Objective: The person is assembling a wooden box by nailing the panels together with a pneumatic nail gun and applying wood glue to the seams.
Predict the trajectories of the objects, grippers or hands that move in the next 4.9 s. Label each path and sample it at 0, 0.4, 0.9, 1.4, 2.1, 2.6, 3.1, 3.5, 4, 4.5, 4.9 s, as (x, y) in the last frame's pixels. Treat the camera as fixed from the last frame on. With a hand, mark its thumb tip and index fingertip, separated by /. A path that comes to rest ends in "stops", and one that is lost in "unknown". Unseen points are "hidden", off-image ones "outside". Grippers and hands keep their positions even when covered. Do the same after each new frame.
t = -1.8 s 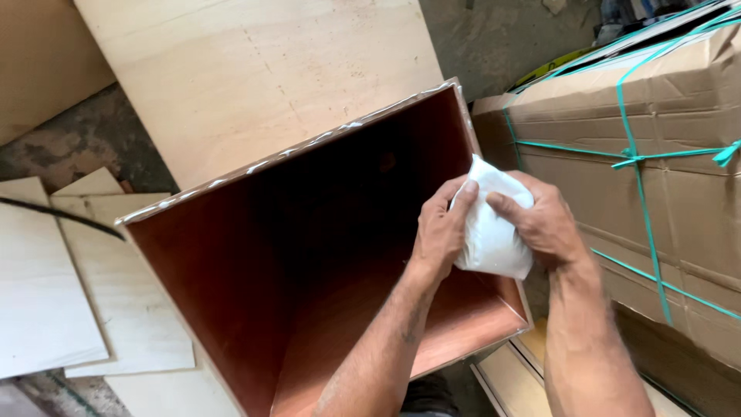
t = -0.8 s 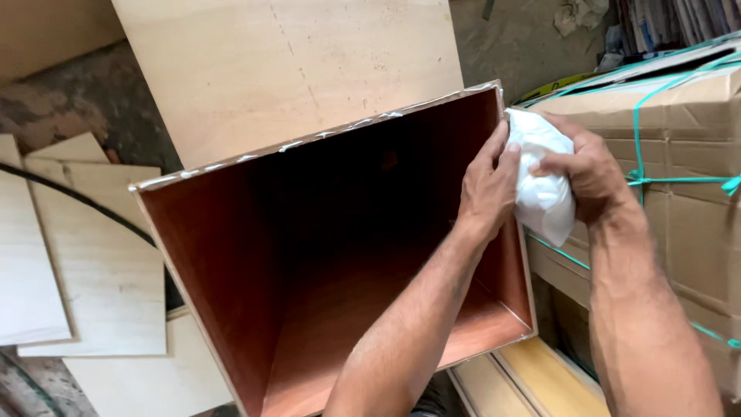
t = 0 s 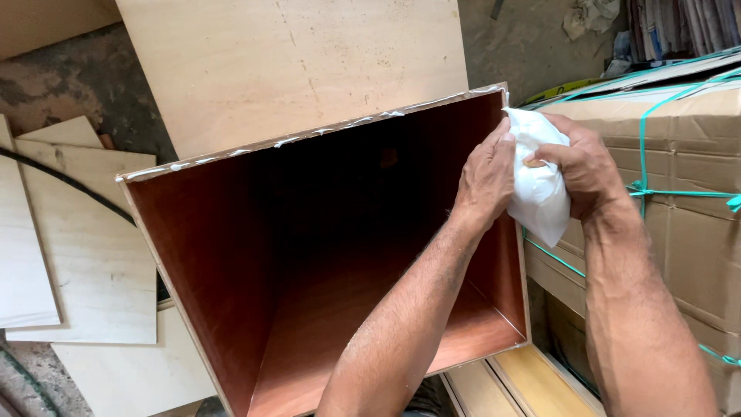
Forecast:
white plastic glue bag: (536, 176) (538, 188) (542, 204) (543, 223) (543, 254) (543, 277) (544, 304) (542, 323) (542, 346) (544, 371) (543, 384)
left hand: (508, 135)/(508, 120) (510, 145)/(510, 132) (510, 165)/(512, 151) (513, 183)/(513, 170) (518, 217)/(515, 200) (521, 242)/(518, 224) (524, 271)/(522, 250) (525, 291)/(525, 270) (526, 315)/(528, 292) (529, 339)/(542, 328) (529, 356)/(543, 355)
right hand: (534, 162)/(522, 123) (535, 171)/(524, 140) (537, 187)/(527, 155) (539, 206)/(529, 174) (540, 238)/(529, 205) (538, 262)/(533, 228) (540, 290)/(534, 256) (538, 309)/(533, 276) (540, 333)/(533, 298) (542, 361)/(537, 325) (537, 375)/(533, 336)

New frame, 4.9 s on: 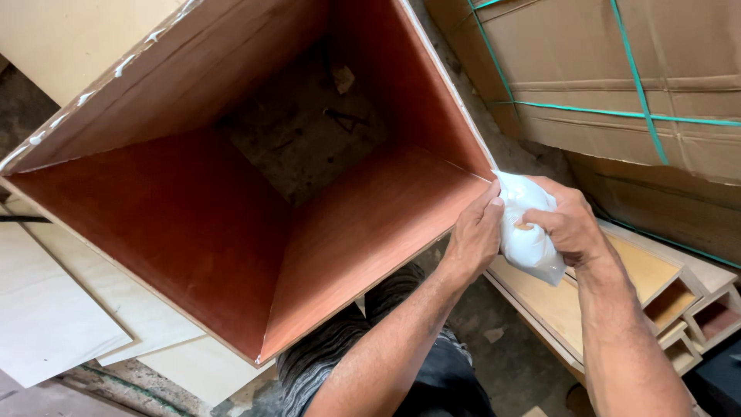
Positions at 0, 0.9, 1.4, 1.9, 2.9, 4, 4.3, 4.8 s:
white plastic glue bag: (528, 227) (528, 245) (324, 371) (306, 377) (337, 356) (370, 337) (374, 334) (382, 330)
left hand: (494, 200)/(516, 195) (503, 228)/(509, 205) (289, 365)/(300, 333) (282, 374)/(295, 345) (304, 353)/(319, 325) (332, 343)/(326, 313) (337, 339)/(330, 308) (348, 333)/(339, 304)
right hand: (525, 222)/(515, 186) (510, 238)/(509, 203) (309, 391)/(289, 338) (285, 406)/(270, 357) (319, 381)/(301, 335) (363, 348)/(338, 306) (368, 343)/(343, 301) (375, 341)/(351, 300)

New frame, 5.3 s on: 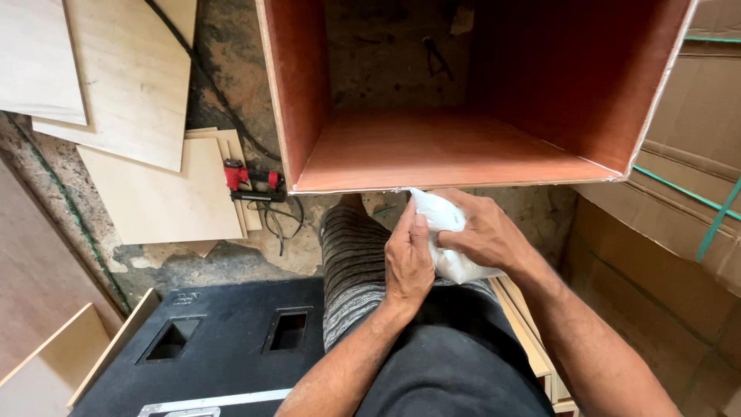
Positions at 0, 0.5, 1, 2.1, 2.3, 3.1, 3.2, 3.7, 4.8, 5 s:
white plastic glue bag: (447, 235) (472, 234) (498, 234) (571, 234) (580, 234) (613, 237) (610, 237) (626, 238) (550, 236) (530, 247)
left hand: (420, 217)/(414, 196) (447, 214)/(440, 192) (476, 212)/(465, 191) (556, 206)/(540, 188) (571, 206)/(553, 187) (612, 202)/(600, 184) (608, 202)/(598, 183) (628, 197)/(617, 180) (537, 210)/(527, 191) (520, 225)/(503, 199)
right hand: (433, 242)/(424, 200) (457, 239)/(449, 196) (486, 237)/(475, 196) (556, 234)/(549, 194) (567, 234)/(560, 196) (600, 231)/(602, 199) (596, 231)/(599, 199) (610, 227)/(614, 199) (537, 239)/(529, 199) (520, 256)/(509, 199)

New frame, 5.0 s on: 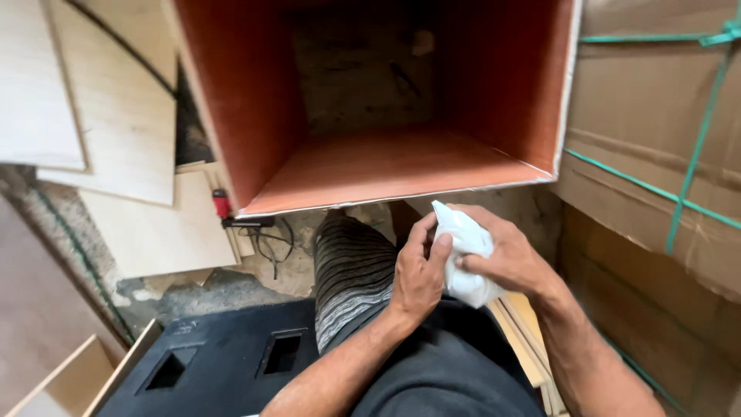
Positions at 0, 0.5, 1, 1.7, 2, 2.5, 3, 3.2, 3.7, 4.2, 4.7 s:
white plastic glue bag: (465, 254) (323, 211) outside outside outside outside (219, 23) (223, 41) (232, 83) (234, 145) (266, 209)
left hand: (446, 233)/(438, 210) (284, 188)/(306, 167) outside outside outside outside outside (160, 11)/outside (173, 62)/(200, 43) (189, 152)/(208, 128) (248, 220)/(259, 207)
right hand: (457, 263)/(446, 209) (300, 200)/(304, 153) outside outside outside outside outside (200, 10)/outside (211, 57)/(216, 39) (218, 146)/(222, 126) (231, 224)/(236, 210)

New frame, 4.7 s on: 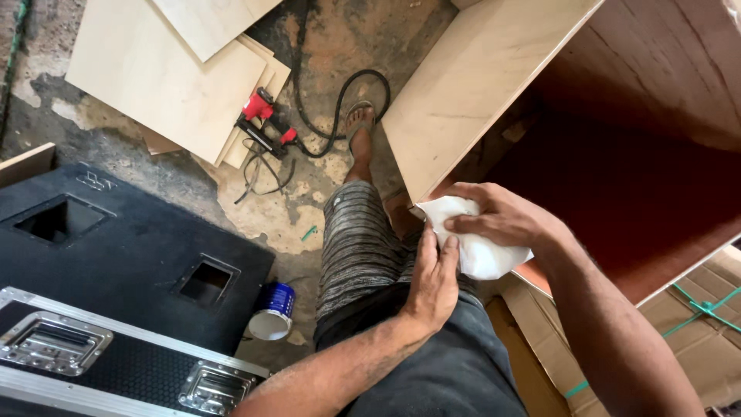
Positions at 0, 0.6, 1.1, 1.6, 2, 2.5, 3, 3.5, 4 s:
white plastic glue bag: (476, 237) (479, 230) (495, 216) (518, 192) (538, 175) (564, 150) (586, 125) (613, 100) (645, 132)
left hand: (455, 234)/(435, 213) (451, 221)/(437, 200) (469, 208)/(457, 188) (504, 176)/(495, 166) (522, 161)/(508, 141) (547, 135)/(525, 110) (569, 103)/(546, 83) (596, 71)/(578, 54) (631, 122)/(607, 97)
right hand: (445, 229)/(434, 210) (448, 218)/(437, 200) (468, 198)/(458, 183) (490, 177)/(480, 162) (509, 161)/(499, 146) (533, 133)/(524, 117) (555, 108)/(547, 89) (581, 78)/(578, 58) (648, 113)/(658, 84)

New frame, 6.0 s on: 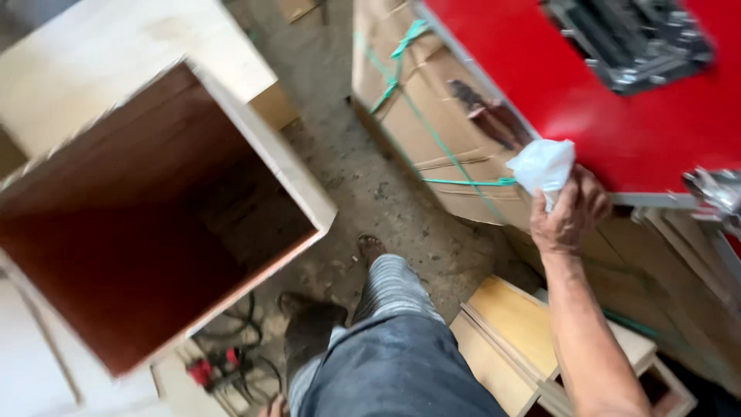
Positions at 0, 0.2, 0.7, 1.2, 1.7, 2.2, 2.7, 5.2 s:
square pale plywood panel: (183, 392) (183, 392) (183, 392) (183, 392) (183, 392) (180, 408) outside outside
left hand: (280, 391)/(284, 388) (281, 387)/(279, 383) outside outside outside (238, 416)/(255, 414) outside outside
right hand: (538, 191)/(574, 170) (541, 190)/(570, 176) (378, 261)/(377, 238) (301, 332)/(298, 323) (221, 390)/(223, 376) (267, 314)/(262, 309) (249, 345)/(241, 338) outside

